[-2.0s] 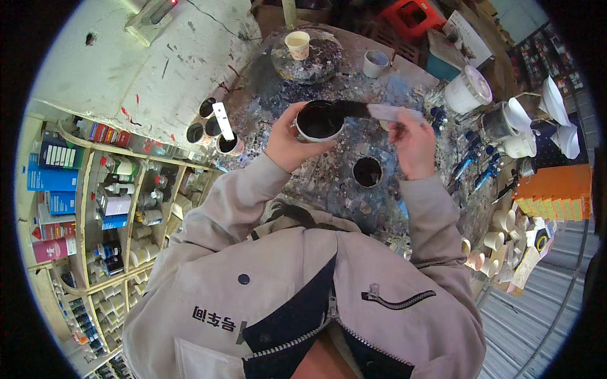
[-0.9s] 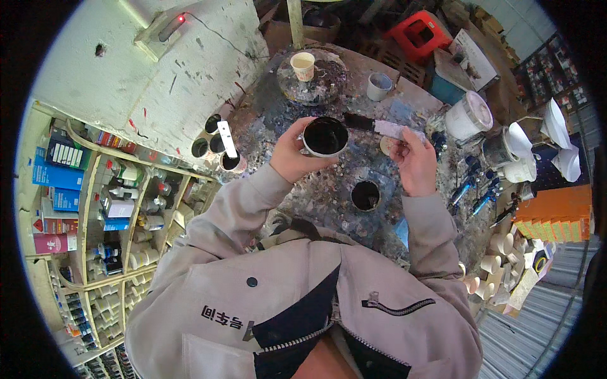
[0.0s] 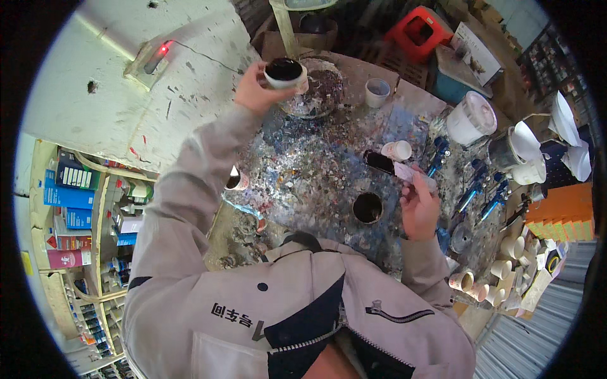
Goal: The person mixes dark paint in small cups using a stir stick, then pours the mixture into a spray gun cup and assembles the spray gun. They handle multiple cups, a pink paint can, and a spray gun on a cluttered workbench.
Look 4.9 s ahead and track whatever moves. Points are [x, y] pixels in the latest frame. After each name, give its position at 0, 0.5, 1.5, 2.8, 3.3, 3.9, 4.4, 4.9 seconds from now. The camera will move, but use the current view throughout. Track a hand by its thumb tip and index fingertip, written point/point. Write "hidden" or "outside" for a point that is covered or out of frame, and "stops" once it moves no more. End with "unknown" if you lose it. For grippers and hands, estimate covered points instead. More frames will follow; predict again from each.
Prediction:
white paper cup of dark paint: [285, 74] [276, 68] [277, 64] [276, 65] [274, 66] [272, 76] [269, 80] [270, 88]
flat stir stick with paint-coated tip: [396, 169] [399, 170] [386, 161] [303, 61] [337, 51] [341, 60] [341, 67] [338, 69]
left hand: [293, 91]/[275, 65] [277, 81]/[268, 58] [281, 79]/[265, 57] [283, 81]/[264, 56] [271, 60]/[279, 61] [279, 74]/[280, 64] [277, 78]/[275, 67] [270, 80]/[280, 73]
right hand: [420, 175]/[413, 167] [419, 180]/[413, 171] [417, 172]/[405, 161] [308, 58]/[313, 56] [368, 56]/[359, 57] [374, 67]/[365, 66] [376, 76]/[364, 75] [376, 77]/[363, 74]

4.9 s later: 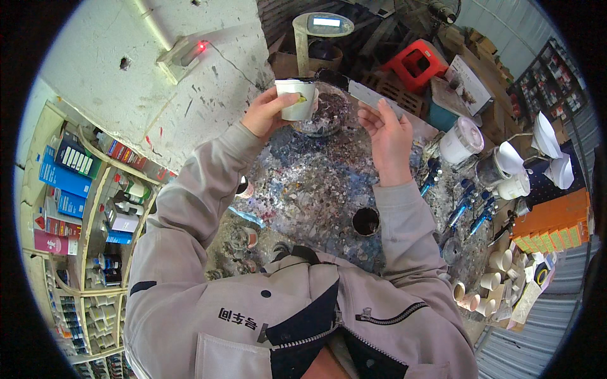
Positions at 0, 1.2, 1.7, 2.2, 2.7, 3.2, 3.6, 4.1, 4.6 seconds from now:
white paper cup of dark paint: [296, 99] [305, 127] [294, 164] [276, 151] stops
flat stir stick with paint-coated tip: [358, 90] [340, 143] [354, 168] [302, 150] [280, 151] stops
pink rectangular metal can: [56, 243] [56, 243] [56, 243] [56, 243] [56, 243] [56, 243] [56, 243] [52, 233] [61, 277]
left hand: [294, 94]/[300, 89] [311, 144]/[298, 118] [310, 174]/[288, 157] [295, 164]/[260, 158] [277, 257]/[278, 259] [245, 346]/[246, 350] [254, 339]/[257, 341] [271, 345]/[275, 348] [144, 328]/[137, 336]
right hand: [385, 101]/[373, 98] [365, 160]/[352, 149] [374, 176]/[367, 175] [326, 163]/[322, 163] [321, 164]/[314, 168] [206, 239]/[208, 242] [77, 256]/[77, 243] [53, 238]/[51, 211] [70, 278]/[59, 254]

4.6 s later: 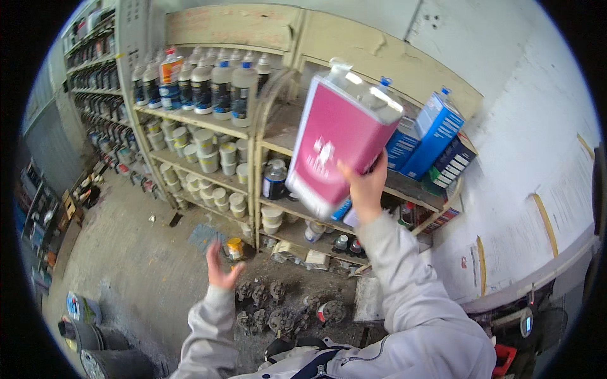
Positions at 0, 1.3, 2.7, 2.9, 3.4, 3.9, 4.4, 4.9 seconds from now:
pink rectangular metal can: [341, 142] outside outside outside outside outside outside outside
small white plastic can cap: [340, 66] outside hidden hidden [519, 356] [516, 346] [506, 369] outside
left hand: [242, 267]/[212, 242] outside outside outside/[486, 378] [508, 353]/[513, 345] [510, 345]/[511, 337] [503, 366]/[495, 363] outside
right hand: [339, 164]/[369, 140] outside outside outside outside outside outside outside

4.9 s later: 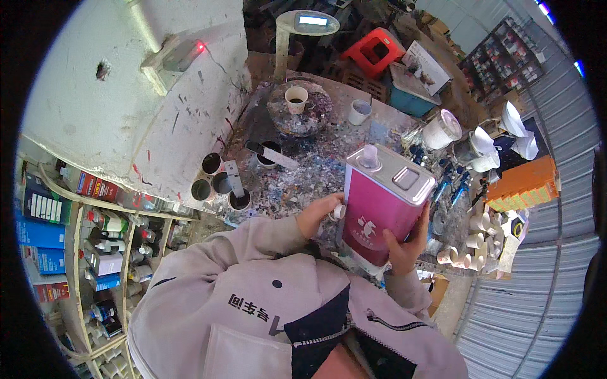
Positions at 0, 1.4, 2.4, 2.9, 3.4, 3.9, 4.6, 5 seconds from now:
pink rectangular metal can: [381, 204] [342, 144] [341, 137] [341, 127] [343, 140] [343, 137] [347, 166] [321, 181]
small white plastic can cap: [338, 212] [330, 155] [331, 148] [328, 141] [332, 149] [331, 146] [320, 195] [290, 221]
left hand: [334, 200]/[353, 197] [319, 150]/[331, 142] [319, 144]/[330, 134] [315, 137]/[332, 140] [322, 146]/[335, 144] [320, 143]/[331, 141] [319, 195]/[319, 196] [293, 220]/[295, 214]
right hand: [385, 232]/[424, 201] [351, 129]/[369, 100] [353, 123]/[371, 94] [362, 125]/[384, 92] [356, 130]/[374, 101] [356, 128]/[375, 97] [358, 193]/[397, 152] [340, 221]/[379, 182]

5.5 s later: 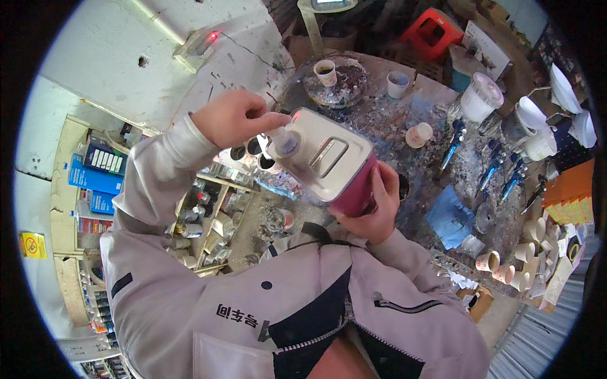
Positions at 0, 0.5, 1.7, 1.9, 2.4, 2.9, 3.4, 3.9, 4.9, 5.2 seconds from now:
flat stir stick with paint-coated tip: [302, 123] [302, 123] [302, 123] [302, 123] [302, 123] [302, 123] [302, 123] [302, 123] [460, 218] [460, 220]
pink rectangular metal can: [327, 163] hidden [267, 218] [174, 245] [85, 260] [86, 249] [93, 245] stops
small white plastic can cap: [276, 130] [284, 141] [232, 183] [149, 221] [62, 249] hidden hidden hidden hidden hidden
left hand: [280, 121]/[253, 129] [298, 134]/[262, 150] [253, 245]/[243, 210] [178, 276]/[165, 249] [262, 372]/[257, 373] [287, 347]/[286, 345] [225, 316]/[228, 318] [264, 248]/[261, 252] [341, 78]/[307, 75] [341, 74]/[314, 66]

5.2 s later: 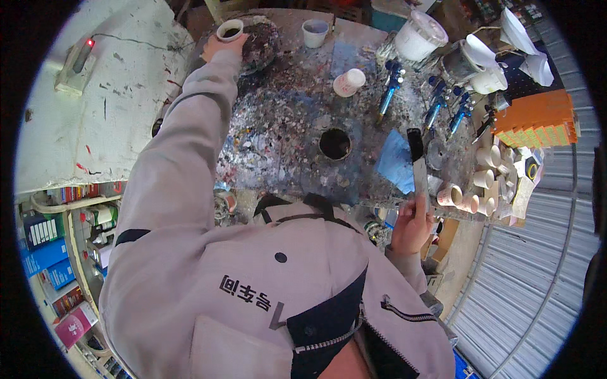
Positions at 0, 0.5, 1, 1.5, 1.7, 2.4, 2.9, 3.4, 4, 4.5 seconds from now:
flat stir stick with paint-coated tip: [418, 169] [355, 136] [247, 193] [250, 177] [259, 165] [243, 169] [237, 170] [253, 168] [263, 160] [252, 167]
small paper mixing cup: [230, 33] [266, 132] [265, 175] [268, 162] stops
left hand: [248, 35]/[216, 34] [281, 142]/[267, 124] [278, 179]/[268, 160] [279, 167]/[266, 148] [277, 166]/[268, 149] [219, 253]/[222, 235] [224, 262]/[233, 259] [221, 264]/[227, 253] [216, 268]/[224, 253] [226, 268]/[236, 257]
right hand: [423, 197]/[418, 200] [385, 151]/[383, 144] [274, 168]/[270, 161] [268, 158]/[265, 149] [275, 148]/[273, 138] [272, 160]/[272, 148] [277, 157]/[279, 145] [287, 148]/[294, 141] [296, 142]/[307, 141] [286, 150]/[292, 140]

